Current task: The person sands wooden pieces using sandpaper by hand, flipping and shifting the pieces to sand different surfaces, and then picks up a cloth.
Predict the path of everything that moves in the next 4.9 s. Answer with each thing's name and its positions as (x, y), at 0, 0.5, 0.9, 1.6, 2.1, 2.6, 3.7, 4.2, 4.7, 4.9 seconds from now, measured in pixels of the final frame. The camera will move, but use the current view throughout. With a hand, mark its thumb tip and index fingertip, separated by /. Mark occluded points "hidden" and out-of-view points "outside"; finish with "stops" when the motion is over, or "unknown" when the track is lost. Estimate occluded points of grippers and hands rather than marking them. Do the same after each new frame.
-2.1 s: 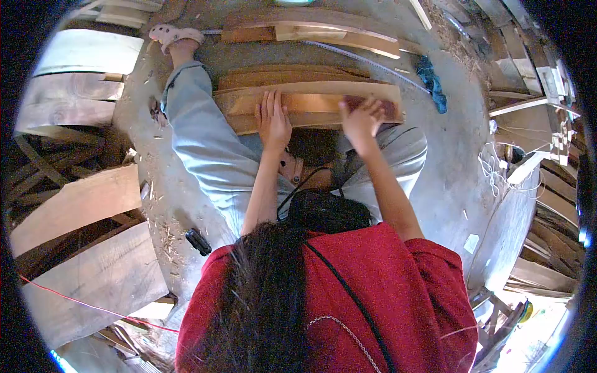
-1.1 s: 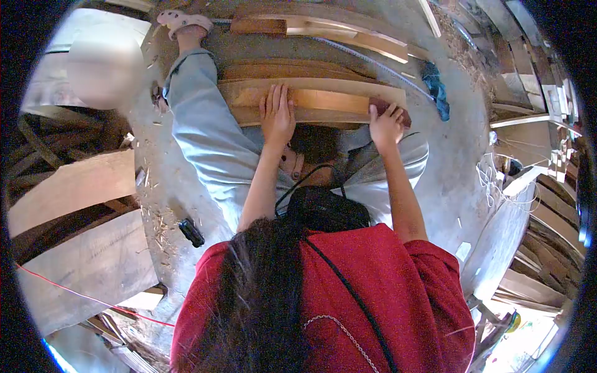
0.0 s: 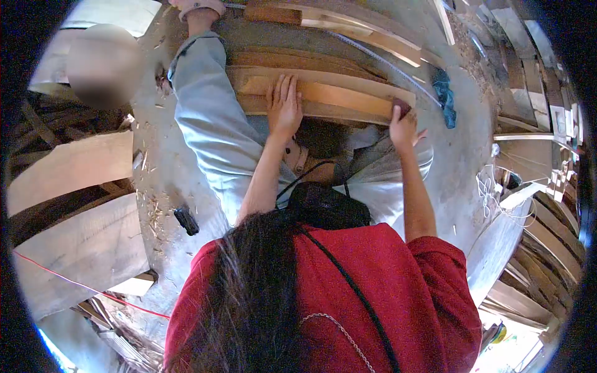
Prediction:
maroon sandpaper: (401, 107) (393, 112) (362, 100) (389, 108) (392, 107) (389, 108) (370, 95) (367, 69) (365, 56) (364, 48)
narrow orange-brown wood strip: (324, 94) (324, 94) (323, 94) (323, 94) (323, 94) (321, 94) (326, 95) (336, 53) (335, 49) (331, 43)
right hand: (395, 107)/(413, 109) (371, 107)/(392, 99) (347, 109)/(364, 90) (375, 108)/(393, 99) (379, 110)/(397, 100) (364, 109)/(390, 98) (358, 111)/(361, 88) (361, 75)/(367, 58) (361, 58)/(362, 44) (370, 51)/(375, 35)

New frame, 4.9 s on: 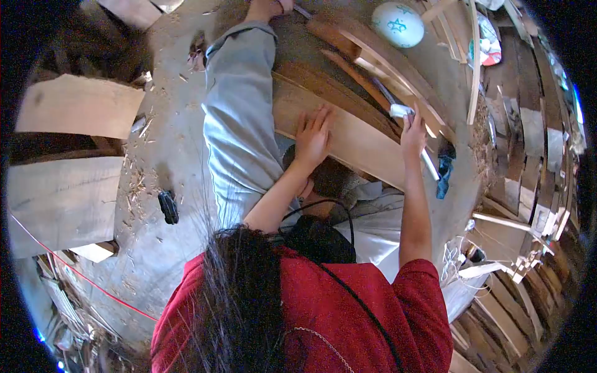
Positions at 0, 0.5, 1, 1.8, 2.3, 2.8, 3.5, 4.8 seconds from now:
maroon sandpaper: (403, 112) (405, 160) (368, 139) (405, 161) (421, 172) (411, 164) (418, 167) (383, 141)
right hand: (407, 117)/(418, 105) (387, 166)/(401, 162) (351, 158)/(368, 141) (403, 164)/(418, 163) (406, 166)/(421, 164) (395, 164)/(411, 158) (401, 163)/(418, 161) (359, 149)/(378, 138)

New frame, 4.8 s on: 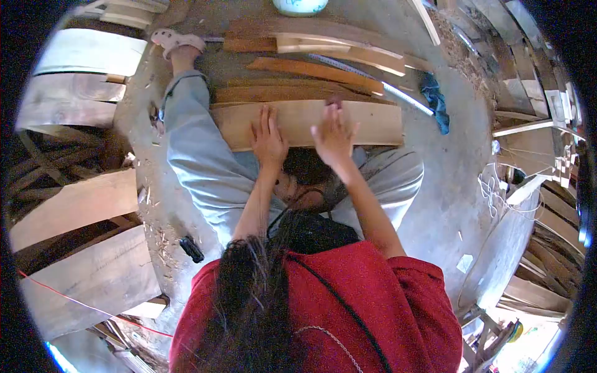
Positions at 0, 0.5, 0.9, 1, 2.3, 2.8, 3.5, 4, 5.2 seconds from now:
maroon sandpaper: (334, 107) (302, 114) (305, 115) (305, 115) (388, 113) (337, 109) (370, 122) stops
right hand: (314, 127)/(328, 107) (290, 142)/(299, 118) (291, 145)/(301, 121) (291, 145)/(301, 121) (367, 122)/(385, 112) (321, 125)/(332, 106) (357, 101)/(357, 108) (242, 283)/(286, 272) (284, 270)/(340, 278)

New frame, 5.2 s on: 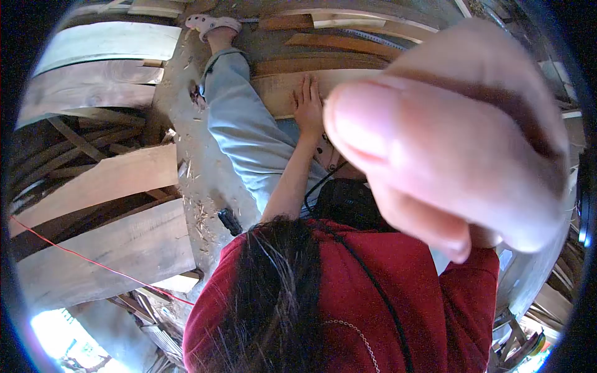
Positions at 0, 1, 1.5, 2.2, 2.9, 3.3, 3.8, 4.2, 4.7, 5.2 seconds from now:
right hand: (306, 100)/(385, 174) (310, 87)/(364, 135) (255, 179)/(353, 209) (236, 201)/(338, 221) (464, 112)/(460, 121) (454, 121)/(453, 128) (453, 118)/(452, 127) (453, 118)/(452, 126) (469, 74)/(467, 72) (483, 53)/(481, 52)

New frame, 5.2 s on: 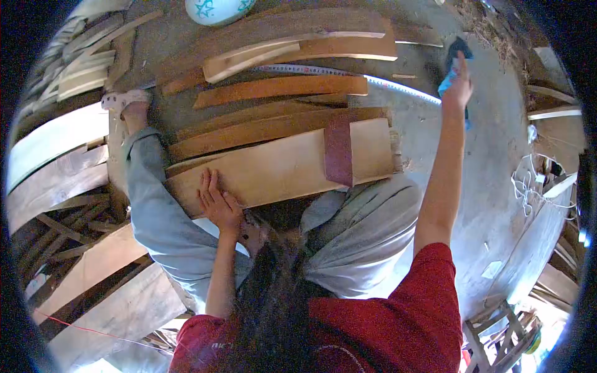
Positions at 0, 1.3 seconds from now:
blue cloth: (454, 79) (307, 237)
left hand: (225, 191)/(214, 171) (226, 310)/(217, 285)
right hand: (460, 60)/(457, 54) outside/(495, 350)

